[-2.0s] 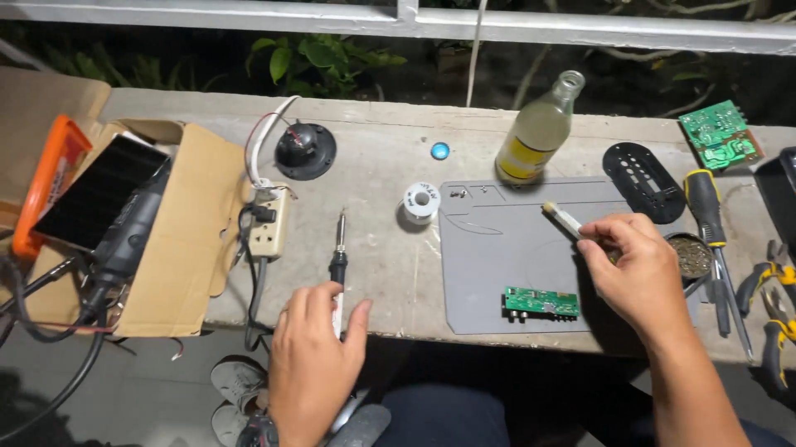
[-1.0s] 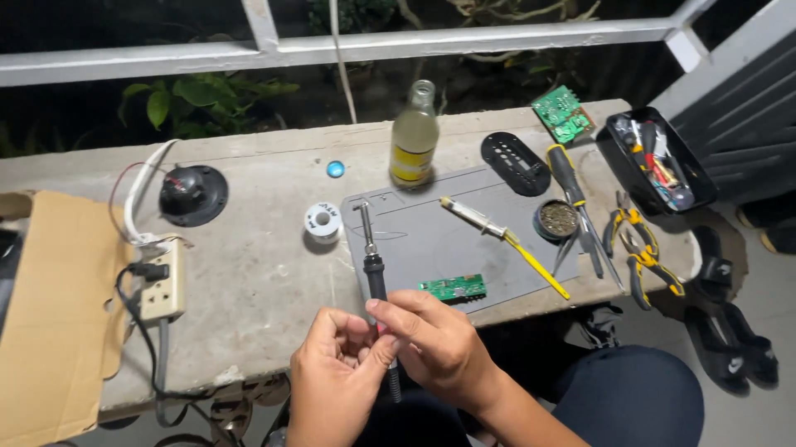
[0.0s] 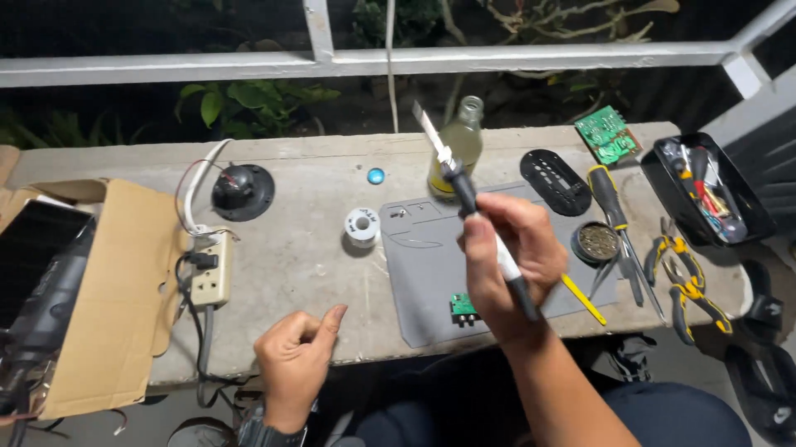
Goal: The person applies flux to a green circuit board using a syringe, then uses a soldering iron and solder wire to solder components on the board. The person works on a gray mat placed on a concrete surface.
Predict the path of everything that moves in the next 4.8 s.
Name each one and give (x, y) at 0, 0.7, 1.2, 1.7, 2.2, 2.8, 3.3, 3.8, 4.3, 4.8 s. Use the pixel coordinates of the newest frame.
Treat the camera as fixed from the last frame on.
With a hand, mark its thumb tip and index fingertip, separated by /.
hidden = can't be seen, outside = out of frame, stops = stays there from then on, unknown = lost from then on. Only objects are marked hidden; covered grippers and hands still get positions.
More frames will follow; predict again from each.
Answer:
soldering iron with black and white handle: (466, 196) (548, 255) (678, 282) (650, 269) (678, 307) (610, 329) (589, 339) (591, 346) (591, 345) (589, 354)
white spool of solder wire: (362, 227) (362, 227) (362, 227) (362, 227) (362, 227) (362, 227) (362, 227) (375, 228) (393, 243) (398, 243)
left hand: (340, 311)/(319, 351) (339, 306)/(339, 298) (358, 288)/(361, 244) (361, 289)/(351, 264) (371, 288)/(366, 268) (402, 296)/(409, 269) (418, 258)/(426, 241) (438, 266)/(452, 258) (487, 298)/(496, 291) (506, 289)/(506, 277)
right hand: (476, 221)/(482, 201) (586, 253)/(567, 254) (693, 288)/(689, 277) (661, 271)/(656, 266) (722, 313)/(700, 312) (616, 341)/(617, 328) (608, 351)/(597, 336) (609, 356)/(597, 337) (610, 356)/(598, 337) (604, 360)/(598, 351)

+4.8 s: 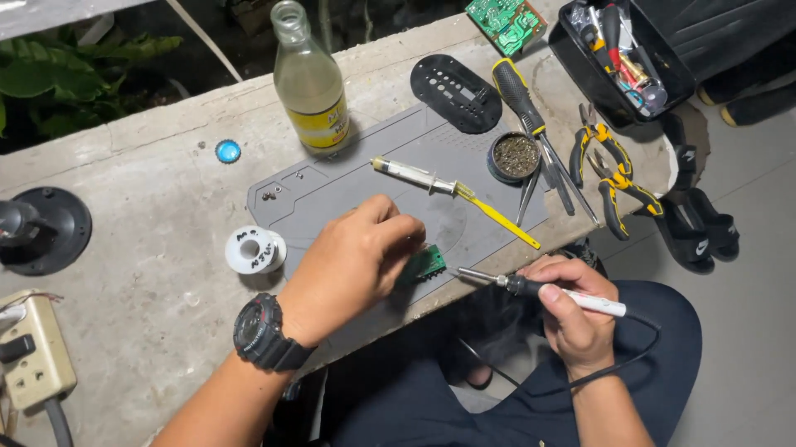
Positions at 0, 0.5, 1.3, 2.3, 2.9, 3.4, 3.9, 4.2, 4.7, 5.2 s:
soldering iron with black and white handle: (527, 288) (527, 284) (530, 280) (539, 276) (554, 275) (536, 279) (535, 273) (535, 275) (529, 276) (526, 278)
narrow green circuit board: (423, 264) (423, 264) (423, 264) (427, 249) (421, 245) (418, 262) (432, 243) (447, 240) stops
white spool of solder wire: (254, 251) (260, 245) stops
left hand: (419, 251)/(417, 237) (411, 245)/(417, 246) (407, 328)/(398, 229) (377, 264)/(382, 222) (365, 265)/(391, 212) (371, 272)/(397, 211) (386, 266)/(394, 232) (383, 272)/(400, 204) (418, 242)/(409, 241) (427, 228)/(413, 236)
right hand: (543, 291)/(536, 281) (545, 285)/(537, 278) (550, 283)/(538, 272) (558, 277)/(543, 267) (581, 278)/(553, 263) (563, 281)/(539, 269) (557, 275)/(540, 264) (554, 276)/(541, 267) (548, 277)/(538, 269) (543, 277)/(536, 270)

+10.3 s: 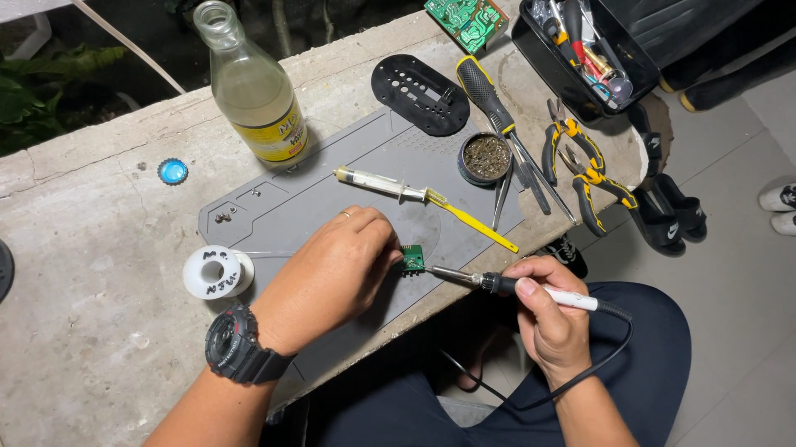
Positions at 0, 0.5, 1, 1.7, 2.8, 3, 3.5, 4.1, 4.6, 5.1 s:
left hand: (401, 252)/(382, 260) (402, 254)/(382, 260) (403, 254)/(383, 260) (388, 244)/(386, 238) (398, 249)/(385, 255) (398, 249)/(382, 256) (399, 249)/(381, 257) (396, 254)/(377, 262) (394, 259)/(374, 265) (392, 257)/(371, 267)

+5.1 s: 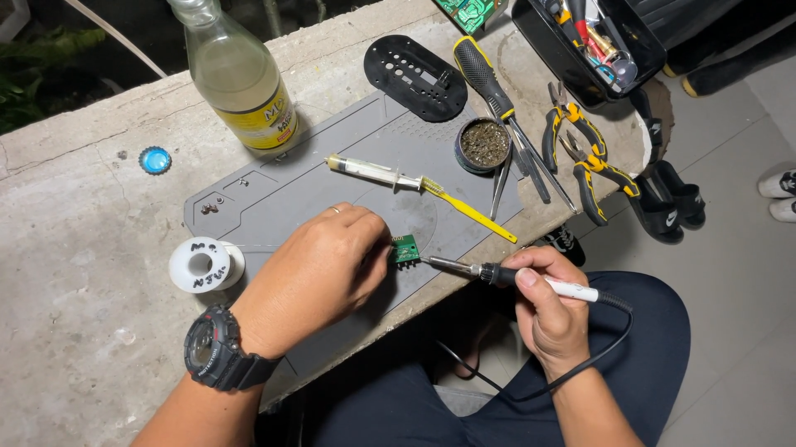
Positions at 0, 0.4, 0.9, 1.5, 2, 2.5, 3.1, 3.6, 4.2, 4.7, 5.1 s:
right hand: (522, 274)/(512, 266) (521, 273)/(511, 266) (520, 273)/(510, 264) (520, 273)/(510, 266) (525, 275)/(514, 267) (522, 275)/(510, 269) (521, 275)/(510, 268) (520, 275)/(509, 267) (523, 293)/(514, 283) (521, 290)/(513, 281) (518, 287)/(508, 279)

